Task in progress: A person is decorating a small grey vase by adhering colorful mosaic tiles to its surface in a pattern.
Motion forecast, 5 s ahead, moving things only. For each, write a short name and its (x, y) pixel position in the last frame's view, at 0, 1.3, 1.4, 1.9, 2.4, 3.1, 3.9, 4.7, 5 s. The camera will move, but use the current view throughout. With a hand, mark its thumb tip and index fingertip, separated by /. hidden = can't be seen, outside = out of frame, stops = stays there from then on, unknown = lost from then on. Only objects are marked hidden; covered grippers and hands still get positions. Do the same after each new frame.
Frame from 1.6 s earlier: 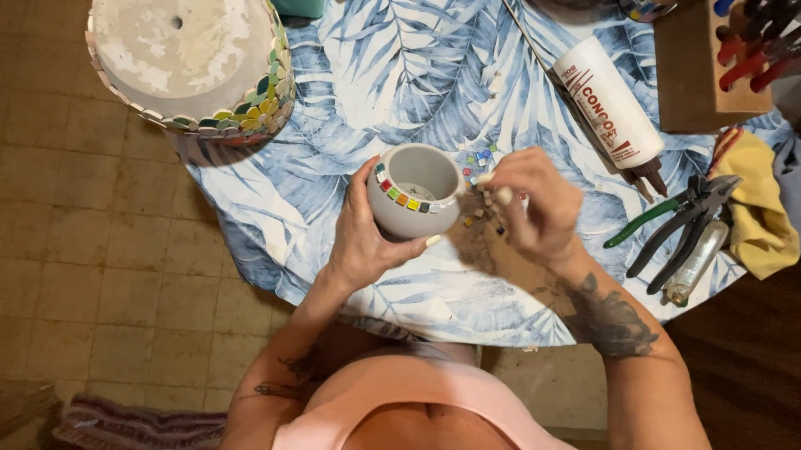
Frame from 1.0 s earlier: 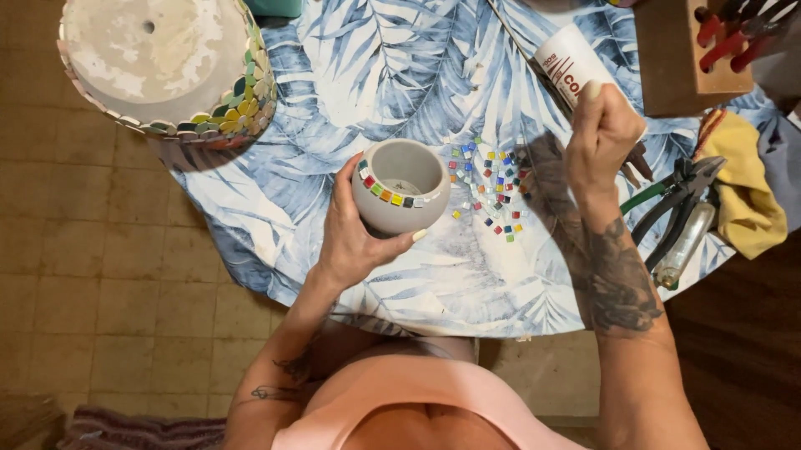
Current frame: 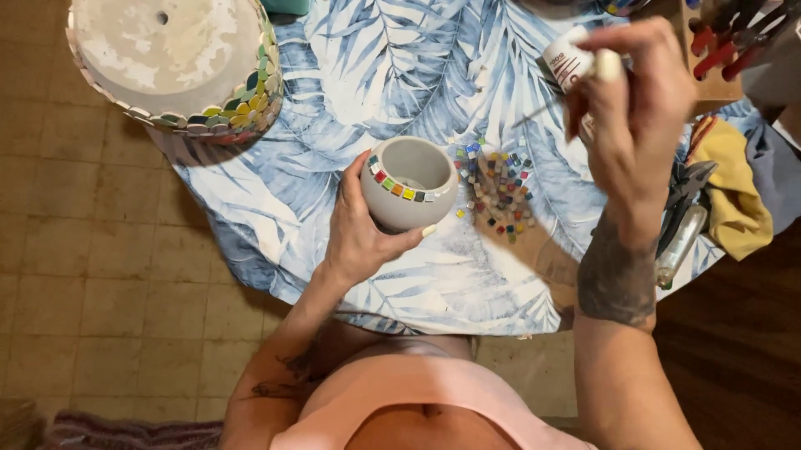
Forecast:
long thin wooden stick: (588, 87) (591, 176) (587, 178) (588, 189) (588, 195) (585, 196) (587, 198) (565, 58) (578, 31)
right hand: (610, 52)/(588, 43) (467, 189)/(459, 187) (466, 191)/(458, 188) (459, 196)/(448, 193) (453, 196)/(446, 190) (453, 196)/(444, 190) (457, 196)/(450, 190) (572, 56)/(538, 53) (561, 41)/(535, 45)

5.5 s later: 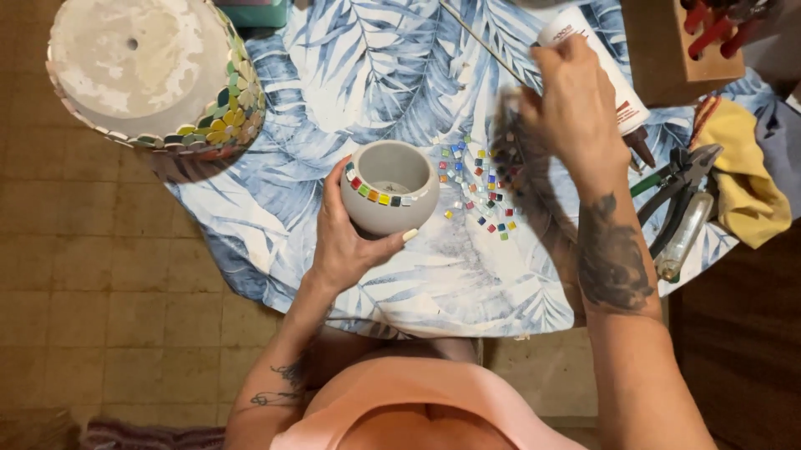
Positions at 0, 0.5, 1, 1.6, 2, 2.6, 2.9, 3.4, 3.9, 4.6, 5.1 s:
right hand: (515, 97)/(537, 50) (406, 208)/(401, 185) (401, 200)/(399, 187) (401, 199)/(399, 189) (402, 198)/(400, 188) (427, 208)/(408, 179) (464, 121)/(468, 120) (548, 52)/(540, 95) (557, 119)/(536, 81) (428, 213)/(443, 152) (569, 167)/(571, 162)

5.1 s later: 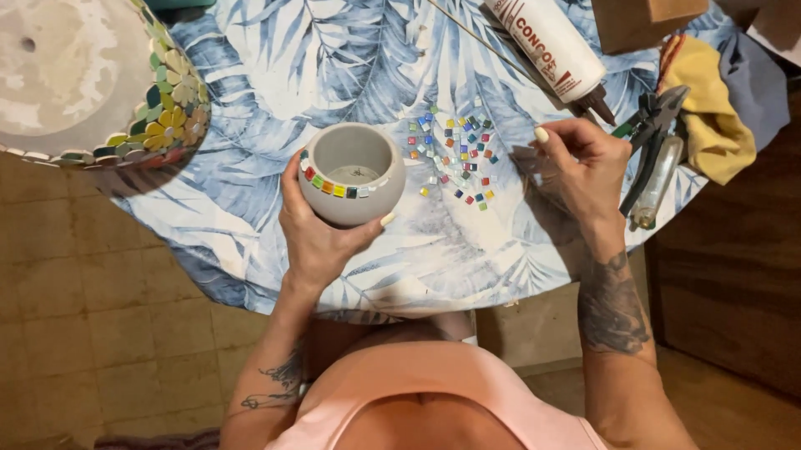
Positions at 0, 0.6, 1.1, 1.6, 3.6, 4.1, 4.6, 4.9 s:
red mosaic tile: (486, 181) (485, 181) (453, 189) (473, 175) (368, 203) stops
right hand: (539, 130)/(541, 125) (487, 183)/(489, 179) (451, 195)/(460, 185) (473, 182)/(482, 169) (371, 203)/(372, 194) (373, 202)/(375, 197) (372, 202)/(379, 199) (372, 201)/(381, 200)

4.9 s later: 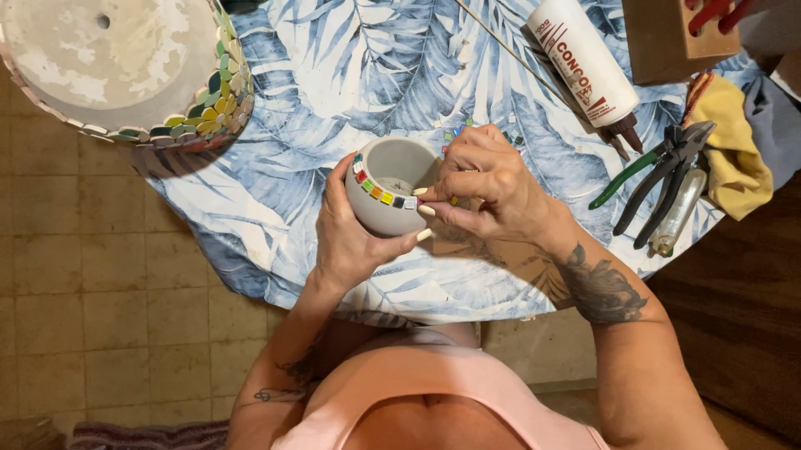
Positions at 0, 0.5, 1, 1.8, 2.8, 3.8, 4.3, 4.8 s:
long thin wooden stick: (526, 67) (526, 67) (526, 67) (526, 67) (526, 67) (519, 61) (546, 68) (628, 149)
right hand: (422, 200)/(430, 200) (422, 201)/(433, 201) (460, 204)/(448, 194) (444, 220)/(435, 211) (443, 220)/(432, 211) (573, 109)/(587, 106) (540, 110)/(561, 105) (504, 189)/(479, 192)

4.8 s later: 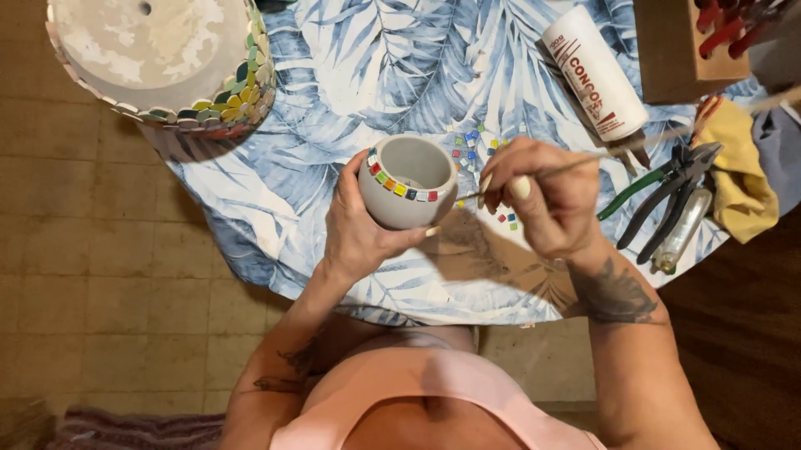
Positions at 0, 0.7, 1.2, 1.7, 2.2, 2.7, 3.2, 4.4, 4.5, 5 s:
small grey vase: (408, 181) (405, 181) (403, 181) (405, 181) (405, 181) (410, 184) (418, 185) (427, 189) (423, 187) (413, 183)
long thin wooden stick: (632, 144) (582, 242) (574, 244) (576, 261) (573, 260) (599, 86) (616, 54) (577, 67) (531, 92) (554, 95)
red mosaic tile: (433, 195) (432, 197) (432, 197) (432, 197) (432, 197) (438, 200) (452, 195) (461, 199) (456, 200) (428, 195)
left hand: (427, 236)/(363, 155) (425, 234)/(362, 153) (426, 235)/(362, 153) (426, 235)/(362, 152) (427, 235)/(362, 152) (429, 236)/(363, 156) (449, 231)/(367, 168) (451, 237)/(379, 167) (443, 240)/(377, 161) (427, 237)/(363, 153)
right hand: (512, 185)/(487, 188) (461, 214)/(447, 209) (452, 215)/(440, 210) (450, 218)/(437, 209) (450, 217)/(436, 206) (555, 120)/(512, 128) (578, 82)/(554, 122) (557, 100)/(545, 124) (567, 122)/(567, 138) (575, 141)/(582, 145)

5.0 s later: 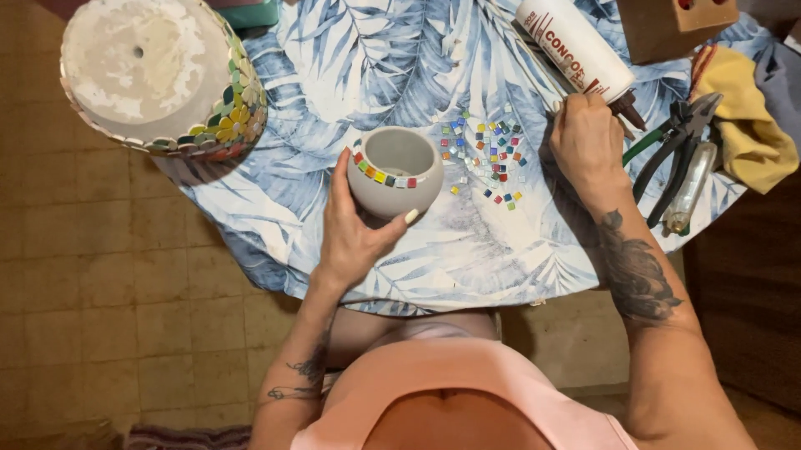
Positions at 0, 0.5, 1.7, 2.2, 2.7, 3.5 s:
red mosaic tile: (412, 183) (429, 188) (414, 199) stops
left hand: (416, 222)/(346, 151) (435, 222)/(354, 152) (421, 229)/(352, 159) stops
right hand: (563, 111)/(571, 114) (573, 126)/(582, 103) (537, 158)/(531, 151) (527, 138)/(524, 131) (520, 179)/(523, 172) (504, 205)/(512, 195)

